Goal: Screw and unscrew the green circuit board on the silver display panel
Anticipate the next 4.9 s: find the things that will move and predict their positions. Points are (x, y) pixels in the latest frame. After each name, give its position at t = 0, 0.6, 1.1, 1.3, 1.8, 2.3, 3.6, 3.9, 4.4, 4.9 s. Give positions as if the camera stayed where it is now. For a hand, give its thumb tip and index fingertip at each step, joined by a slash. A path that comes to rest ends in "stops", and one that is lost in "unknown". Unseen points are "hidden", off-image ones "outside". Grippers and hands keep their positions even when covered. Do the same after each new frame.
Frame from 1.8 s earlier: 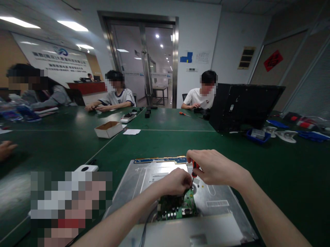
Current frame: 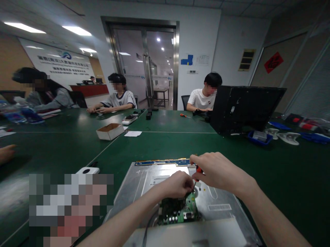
right hand: (197, 172)/(195, 169) (197, 174)/(195, 168) (192, 172)/(197, 167) (196, 175)/(196, 171) (197, 173)/(197, 168) (193, 170)/(196, 166) (194, 174)/(194, 166) (193, 172)/(191, 166) (190, 168)/(197, 168) (192, 175)/(194, 170)

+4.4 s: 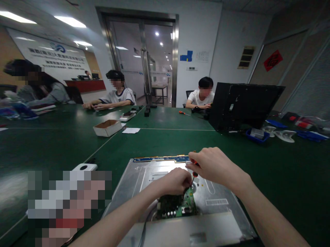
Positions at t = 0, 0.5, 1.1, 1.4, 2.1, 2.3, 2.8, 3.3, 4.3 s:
right hand: (188, 165)/(195, 165) (190, 171)/(192, 166) (195, 171)/(191, 164) (194, 168)/(192, 165) (197, 170)/(191, 165) (195, 172)/(191, 165) (195, 172)/(191, 164) (196, 174)/(194, 164) (198, 171)/(193, 163)

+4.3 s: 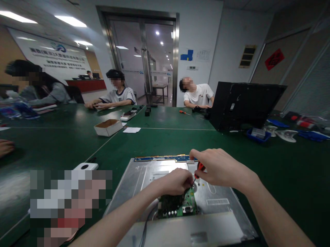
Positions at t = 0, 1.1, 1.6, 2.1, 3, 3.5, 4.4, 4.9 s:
right hand: (200, 170)/(194, 163) (196, 169)/(193, 165) (196, 170)/(193, 164) (193, 170)/(193, 163) (191, 168)/(194, 164) (191, 168)/(193, 165) (195, 168)/(192, 164) (193, 170)/(196, 164)

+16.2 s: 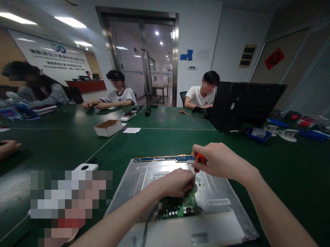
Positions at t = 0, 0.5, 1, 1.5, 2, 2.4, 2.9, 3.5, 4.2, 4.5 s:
orange and black screwdriver: (199, 163) (201, 161) (207, 155) (212, 153) (211, 155) (225, 170) (223, 182) stops
left hand: (187, 187)/(189, 189) (190, 189)/(191, 186) (187, 177)/(190, 181) (198, 185)/(199, 187) (190, 179)/(192, 182) (192, 192)/(195, 196) (195, 206)/(196, 212) (197, 214)/(197, 214) stops
right hand: (195, 164)/(196, 159) (197, 162)/(199, 156) (204, 156)/(208, 151) (207, 154)/(212, 150) (208, 155)/(209, 146) (220, 168)/(224, 168) (222, 176)/(224, 179) (221, 177)/(224, 181) (223, 178)/(226, 181) (225, 179)/(228, 167)

